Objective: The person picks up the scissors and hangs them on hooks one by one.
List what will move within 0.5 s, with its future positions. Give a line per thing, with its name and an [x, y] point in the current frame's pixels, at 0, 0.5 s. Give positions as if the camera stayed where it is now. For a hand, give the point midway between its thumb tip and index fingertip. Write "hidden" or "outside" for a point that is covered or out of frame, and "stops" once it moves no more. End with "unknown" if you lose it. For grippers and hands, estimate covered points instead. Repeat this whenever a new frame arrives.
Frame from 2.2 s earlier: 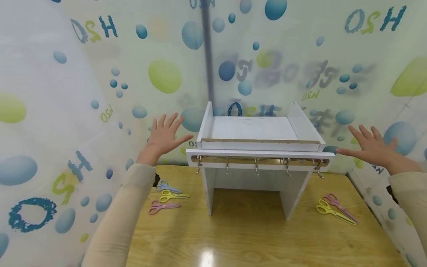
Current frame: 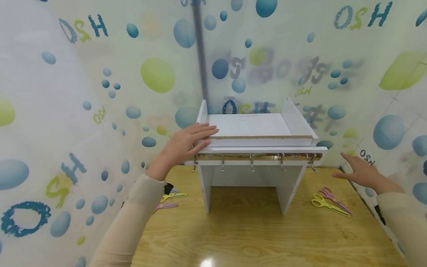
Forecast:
right hand: [334, 164] [336, 180]

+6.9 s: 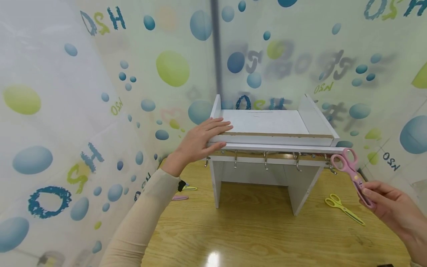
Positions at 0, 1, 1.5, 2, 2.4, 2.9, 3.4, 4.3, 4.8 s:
pink scissors: [354, 175] [340, 188] [335, 188] [331, 187] [328, 186] [324, 185] [325, 183] [322, 180] [322, 180]
right hand: [360, 188] [346, 198] unknown

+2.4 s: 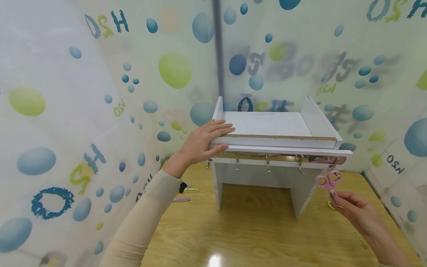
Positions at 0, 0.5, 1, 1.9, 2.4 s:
pink scissors: [331, 189] [327, 188] [328, 186] [325, 183] [325, 183]
right hand: [333, 198] [329, 203] [332, 204] [345, 199] [353, 197]

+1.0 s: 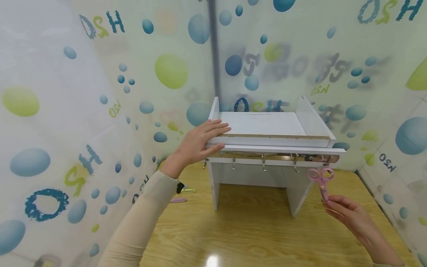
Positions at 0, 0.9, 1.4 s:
right hand: [327, 202] [339, 197] [347, 195]

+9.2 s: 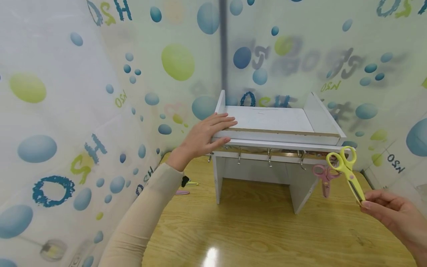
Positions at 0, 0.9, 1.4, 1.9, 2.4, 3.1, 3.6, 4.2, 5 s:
yellow scissors: hidden [307, 186] [306, 184] [297, 174] stops

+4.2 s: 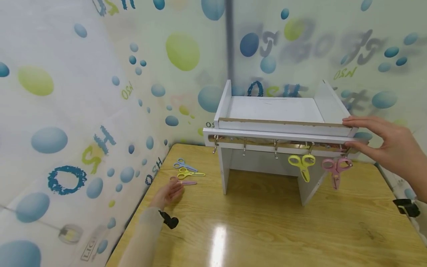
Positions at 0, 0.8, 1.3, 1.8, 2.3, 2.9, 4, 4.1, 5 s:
pink scissors with purple blades: [183, 183] [183, 183] [182, 179] [180, 183] [180, 186] [178, 186] [184, 154] [193, 151] [247, 162]
left hand: [175, 181] [178, 182] [179, 183] [179, 186] [178, 188] [178, 189] [181, 162] [186, 161] [238, 174]

